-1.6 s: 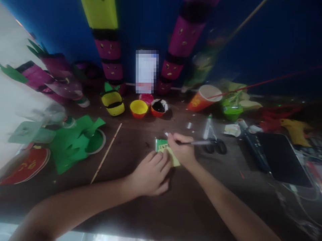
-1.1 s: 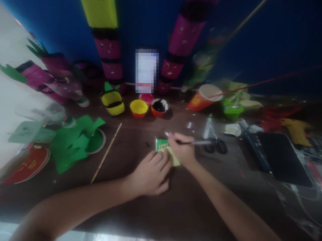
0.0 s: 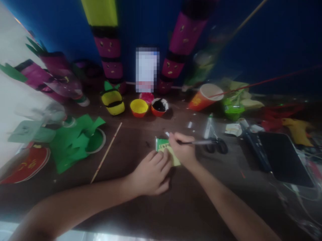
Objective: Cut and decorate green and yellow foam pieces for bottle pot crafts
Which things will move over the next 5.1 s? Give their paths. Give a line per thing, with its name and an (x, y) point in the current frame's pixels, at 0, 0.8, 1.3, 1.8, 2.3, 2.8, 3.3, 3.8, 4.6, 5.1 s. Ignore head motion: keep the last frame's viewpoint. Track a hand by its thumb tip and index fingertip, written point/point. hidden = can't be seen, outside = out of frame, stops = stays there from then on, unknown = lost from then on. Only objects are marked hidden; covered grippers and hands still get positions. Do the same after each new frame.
black and grey marker pen: (195, 142) (218, 142) (198, 144) (197, 144) (198, 144) (198, 144) (197, 144) (197, 143) (197, 143) (203, 146)
square green foam piece: (163, 141) (163, 141) (163, 141) (163, 141) (163, 141) (163, 141) (163, 141) (163, 141) (163, 141) (171, 143)
right hand: (171, 134)/(178, 147) (187, 126)/(185, 132) (173, 135)/(180, 148) (172, 136)/(180, 148) (173, 136)/(180, 148) (173, 136)/(180, 149) (172, 136)/(179, 149) (172, 137)/(178, 150) (172, 136)/(178, 150) (192, 131)/(187, 129)

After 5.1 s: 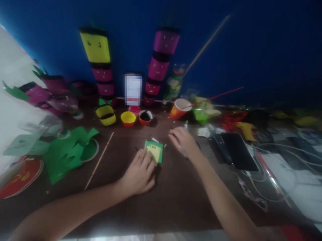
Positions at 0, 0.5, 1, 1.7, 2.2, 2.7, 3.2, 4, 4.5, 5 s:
black and grey marker pen: (179, 146) (175, 153) (175, 153) (175, 153) hidden hidden hidden hidden hidden hidden
pale yellow foam piece: (153, 152) (153, 155) (144, 149) (143, 138) (146, 147) (147, 150) stops
square green foam piece: (156, 147) (157, 149) (157, 154) stops
black-handled scissors: (190, 142) (190, 142) (187, 142) (182, 151) (168, 157) (166, 159) stops
left hand: (154, 176)/(155, 160) (149, 160)/(149, 155) (141, 149)/(139, 142) (145, 142)/(144, 135) (147, 151)/(150, 139) (146, 153)/(151, 142) (147, 153)/(151, 143) (147, 154)/(151, 144) (147, 156)/(151, 144) (147, 157)/(152, 144)

